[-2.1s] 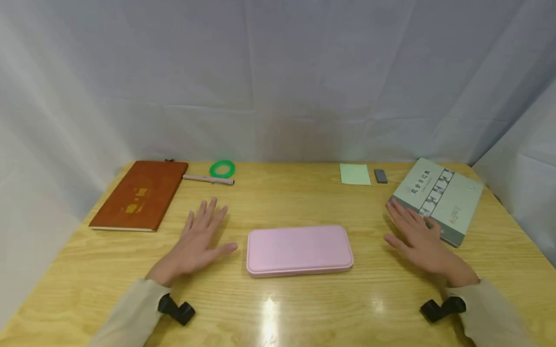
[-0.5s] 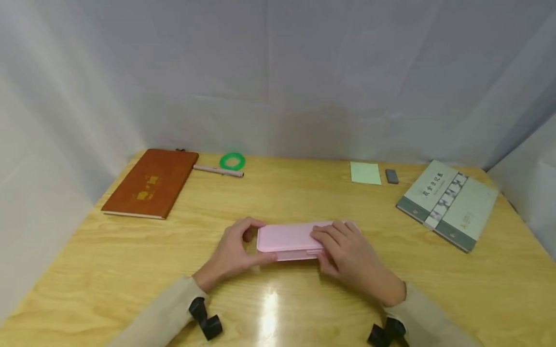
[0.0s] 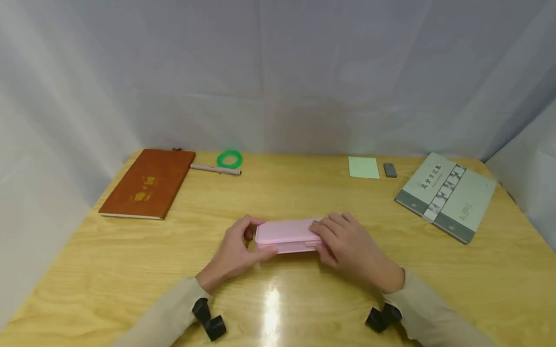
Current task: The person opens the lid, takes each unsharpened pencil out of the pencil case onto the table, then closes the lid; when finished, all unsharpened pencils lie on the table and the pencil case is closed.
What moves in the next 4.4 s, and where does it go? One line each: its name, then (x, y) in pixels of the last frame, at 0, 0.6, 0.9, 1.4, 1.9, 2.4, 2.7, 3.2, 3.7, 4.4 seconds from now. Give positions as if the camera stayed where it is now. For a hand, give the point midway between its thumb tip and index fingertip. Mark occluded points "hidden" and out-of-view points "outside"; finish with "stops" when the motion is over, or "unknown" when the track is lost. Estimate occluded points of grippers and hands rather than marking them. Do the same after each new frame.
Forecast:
green pencil: hidden hidden hidden hidden (308, 237) (305, 238) (369, 234) (398, 240) (395, 224) (405, 243)
right hand: (304, 233) (305, 230) (306, 208) (303, 181) (304, 238) (306, 235) (364, 233) (389, 239) (351, 218) (366, 237)

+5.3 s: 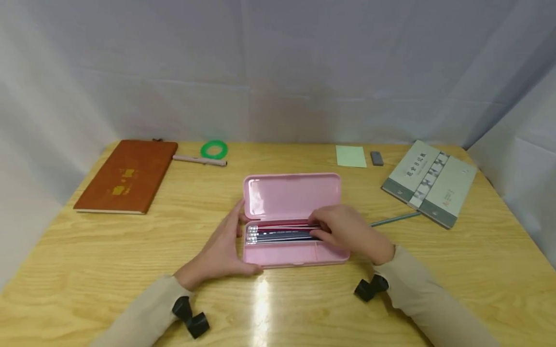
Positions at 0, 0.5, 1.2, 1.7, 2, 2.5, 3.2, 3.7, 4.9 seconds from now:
red pencil: (292, 227) (292, 227) (388, 236) (389, 234) stops
dark blue pencil: hidden hidden (294, 232) (294, 232) (294, 232) (294, 232) (294, 230) (351, 227) (390, 236)
right hand: (303, 228) (309, 225) (388, 231) (381, 231) (378, 227) (322, 227) (305, 230) (359, 225) (352, 228)

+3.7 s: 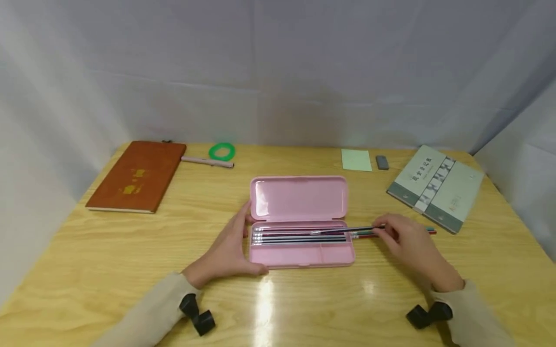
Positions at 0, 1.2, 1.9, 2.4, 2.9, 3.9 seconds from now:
dark blue pencil: (356, 229) (395, 239) stops
red pencil: hidden (299, 228) (298, 230) (311, 224) (393, 248) (396, 242)
right hand: (364, 227) (357, 230) (311, 229) (326, 224) (402, 249) (392, 239)

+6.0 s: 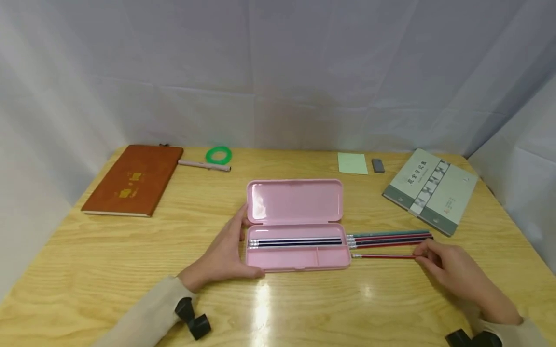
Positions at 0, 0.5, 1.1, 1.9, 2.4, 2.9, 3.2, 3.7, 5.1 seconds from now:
red pencil: (395, 256) (392, 248) stops
dark blue pencil: (295, 239) (295, 239) (295, 239) (343, 235) (397, 257) (394, 254) stops
black pencil: (295, 242) (295, 242) (295, 242) (295, 242) (295, 242) (295, 242) (295, 242) (295, 242) (403, 259)
right hand: (402, 255) (381, 241) (316, 235) (359, 238) (412, 259) (404, 250) (373, 242) (313, 235) (409, 260)

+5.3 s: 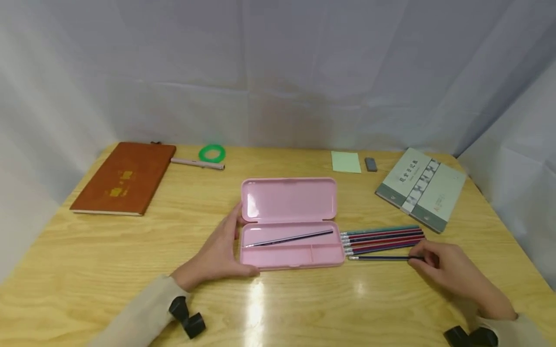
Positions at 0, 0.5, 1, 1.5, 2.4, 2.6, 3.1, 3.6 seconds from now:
dark blue pencil: (289, 239) (290, 239) (341, 238) (392, 261) (389, 253) stops
right hand: (397, 255) (320, 231) (354, 237) (405, 260) (345, 242) (311, 236) (314, 209) (330, 203)

